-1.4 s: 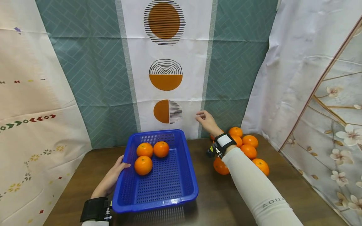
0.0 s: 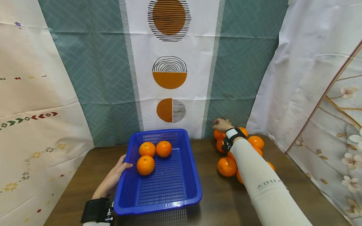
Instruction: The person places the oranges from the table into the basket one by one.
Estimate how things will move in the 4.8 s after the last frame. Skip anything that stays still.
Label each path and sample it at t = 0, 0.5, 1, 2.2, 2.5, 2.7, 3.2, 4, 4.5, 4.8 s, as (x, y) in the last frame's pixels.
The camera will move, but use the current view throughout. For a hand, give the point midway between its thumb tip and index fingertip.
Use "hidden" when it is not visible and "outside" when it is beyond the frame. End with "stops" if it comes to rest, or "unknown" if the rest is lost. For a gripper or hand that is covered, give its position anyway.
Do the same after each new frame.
orange: (220, 134) (220, 134) (218, 133) (219, 128) (217, 127) (215, 126) (210, 125) (199, 126) (192, 127) (187, 126)
right hand: (213, 126) (211, 131) (213, 134) (213, 129) (210, 128) (208, 126) (203, 123) unknown

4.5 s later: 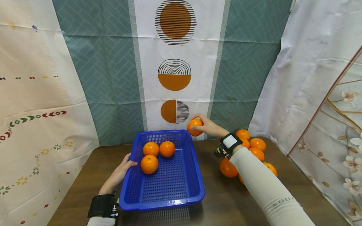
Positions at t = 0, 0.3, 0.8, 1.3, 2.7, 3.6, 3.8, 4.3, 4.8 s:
orange: (195, 127) (190, 127) (175, 131) (163, 142) (165, 159) (166, 163) stops
right hand: (190, 124) (184, 123) (168, 128) (158, 138) (159, 162) stops

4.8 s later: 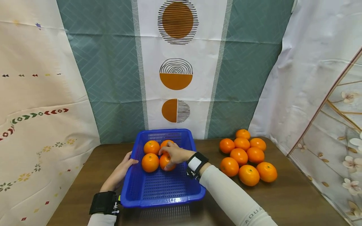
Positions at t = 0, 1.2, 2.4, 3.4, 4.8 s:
orange: (227, 146) (227, 146) (227, 146) (225, 146) (221, 136)
right hand: (161, 163) (186, 121) (218, 138) (225, 148) (215, 138)

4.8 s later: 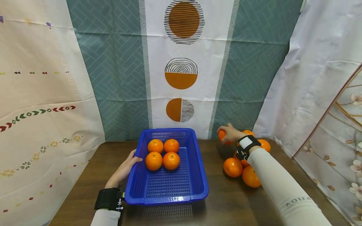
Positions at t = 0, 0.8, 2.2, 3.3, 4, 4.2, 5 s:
orange: (226, 136) (212, 131) (180, 136) (161, 154) (154, 163) (154, 165) (154, 171)
right hand: (219, 138) (206, 132) (173, 137) (153, 156) (148, 165) (146, 169) (149, 180)

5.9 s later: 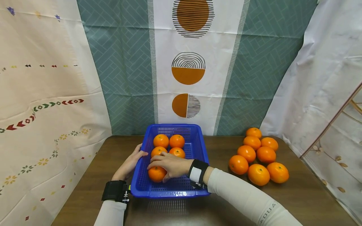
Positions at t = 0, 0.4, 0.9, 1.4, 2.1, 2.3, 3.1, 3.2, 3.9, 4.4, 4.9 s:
orange: (238, 164) (238, 164) (238, 164) (238, 164) (238, 164) (238, 164) (238, 164) (238, 164) (233, 164) (228, 160) (225, 158)
right hand: (153, 176) (151, 175) (150, 160) (165, 141) (199, 130) (208, 133) (225, 159) (225, 161) (224, 165) (218, 162) (215, 159)

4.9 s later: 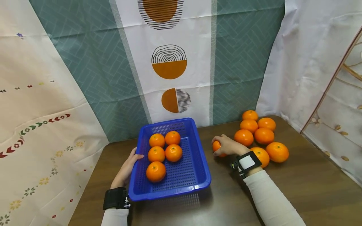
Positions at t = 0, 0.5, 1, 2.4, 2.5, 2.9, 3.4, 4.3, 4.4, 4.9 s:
orange: (220, 148) (215, 137) (207, 138) (174, 155) (174, 155) (174, 159) (174, 166) (173, 171) stops
right hand: (212, 150) (207, 139) (199, 139) (167, 155) (167, 156) (167, 161) (168, 168) (167, 173) stops

